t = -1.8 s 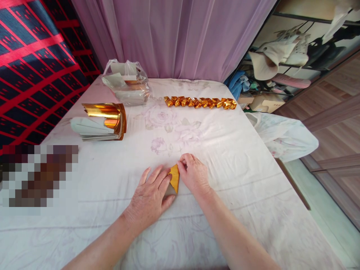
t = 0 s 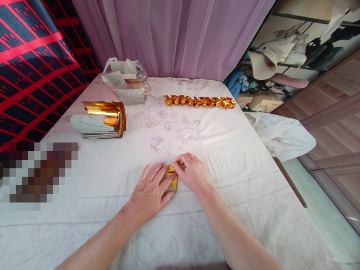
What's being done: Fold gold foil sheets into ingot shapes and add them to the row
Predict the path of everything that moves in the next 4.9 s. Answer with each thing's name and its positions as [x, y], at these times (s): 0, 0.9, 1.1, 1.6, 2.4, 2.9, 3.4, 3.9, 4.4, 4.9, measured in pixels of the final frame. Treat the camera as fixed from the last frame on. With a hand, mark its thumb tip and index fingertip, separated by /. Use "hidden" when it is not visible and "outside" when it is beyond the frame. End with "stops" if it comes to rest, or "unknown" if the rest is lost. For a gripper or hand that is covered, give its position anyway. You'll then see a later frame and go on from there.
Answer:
folded gold foil ingot: [172, 178] [172, 176] [173, 176] [173, 176] [165, 166] stops
left hand: [173, 191]/[176, 175] [173, 191]/[175, 176] [173, 191]/[175, 176] [173, 191]/[175, 176] [162, 180]/[163, 169] [162, 179]/[163, 168] [162, 179]/[163, 168] [161, 180]/[163, 168] [159, 179]/[162, 170] [153, 175]/[160, 174]
right hand: [176, 162]/[177, 163] [180, 159]/[179, 162] [181, 157]/[180, 161] [177, 160]/[178, 161] [176, 165]/[174, 166] [168, 170]/[164, 163] [173, 169]/[170, 166] stops

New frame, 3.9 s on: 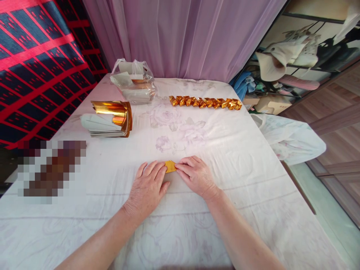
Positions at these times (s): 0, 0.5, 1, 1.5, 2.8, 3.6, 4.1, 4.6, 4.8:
left hand: [166, 179]/[168, 168] [164, 179]/[167, 170] [158, 175]/[165, 174] [156, 175]/[165, 173] [156, 170]/[158, 169] [157, 169]/[157, 168] [155, 167]/[156, 167] stops
right hand: [178, 168]/[174, 168] [178, 168]/[174, 168] [178, 168]/[174, 169] [173, 173]/[170, 175] [181, 168]/[179, 166] stops

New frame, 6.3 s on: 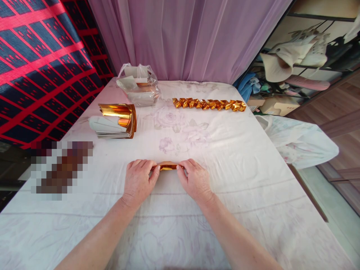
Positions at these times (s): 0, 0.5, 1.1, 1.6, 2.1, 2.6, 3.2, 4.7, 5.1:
folded gold foil ingot: [168, 166] [168, 167] [169, 169] [170, 169] [170, 169] [169, 170] [170, 171] stops
left hand: [157, 166]/[156, 169] [157, 167]/[155, 172] [159, 168]/[157, 175] [160, 170]/[158, 177] [161, 169]/[159, 175] [161, 169]/[159, 176] [161, 169]/[160, 176] [161, 171]/[158, 178] [162, 172]/[160, 180]
right hand: [180, 166]/[179, 168] [180, 167]/[179, 171] [181, 167]/[180, 172] [182, 167]/[181, 172] [181, 166]/[180, 171] [180, 167]/[179, 172] [180, 168]/[178, 173] [182, 170]/[182, 178] [181, 171]/[181, 180]

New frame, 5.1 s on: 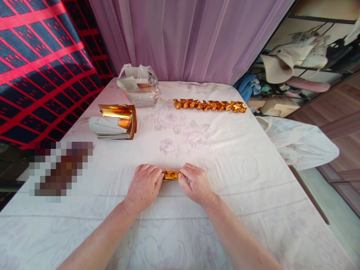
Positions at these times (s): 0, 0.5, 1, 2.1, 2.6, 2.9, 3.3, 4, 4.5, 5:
folded gold foil ingot: [171, 175] [172, 175] [172, 174] [171, 173] [170, 174] [171, 175] [171, 174] [172, 174] [171, 172] [174, 166]
right hand: [181, 172]/[182, 181] [182, 172]/[182, 181] [182, 171]/[182, 180] [181, 172]/[182, 181] [181, 174]/[182, 183] [181, 174]/[182, 185] [181, 173]/[184, 183] [182, 171]/[181, 179] [182, 171]/[183, 179] [188, 165]/[187, 174]

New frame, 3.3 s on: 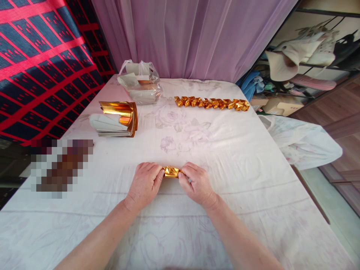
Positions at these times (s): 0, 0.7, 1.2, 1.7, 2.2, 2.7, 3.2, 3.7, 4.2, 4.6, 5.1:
folded gold foil ingot: [172, 173] [173, 173] [171, 171] [175, 164] [180, 159] [186, 152] [234, 123] [255, 115] stops
left hand: [163, 170]/[161, 179] [163, 171]/[161, 179] [162, 169]/[159, 178] [163, 169]/[161, 174] [161, 168]/[160, 173] [159, 158]/[159, 163] [165, 139]/[164, 143] stops
right hand: [182, 171]/[184, 182] [183, 170]/[181, 178] [183, 170]/[183, 177] [189, 164]/[188, 172] [194, 161]/[194, 165] [197, 156]/[197, 161] [240, 131]/[236, 134] [253, 122]/[253, 125] [256, 123]/[253, 126] [253, 122]/[251, 127] [248, 125]/[249, 127]

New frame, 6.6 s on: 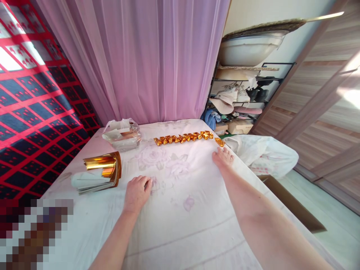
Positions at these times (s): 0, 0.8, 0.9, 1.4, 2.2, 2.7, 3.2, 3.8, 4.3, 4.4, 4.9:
flat gold foil sheet: hidden hidden hidden hidden [104, 167] [105, 166] [116, 166] [153, 174] [152, 178] [153, 179] [154, 181]
right hand: [216, 152]/[218, 150] [199, 163]/[199, 158] [194, 166]/[193, 161] [184, 173]/[182, 169] [119, 177]/[115, 177] [118, 176]/[118, 177] [130, 173]/[130, 175] [180, 177]/[172, 175] [177, 176]/[172, 174] [177, 175]/[172, 173] [168, 172]/[165, 164]

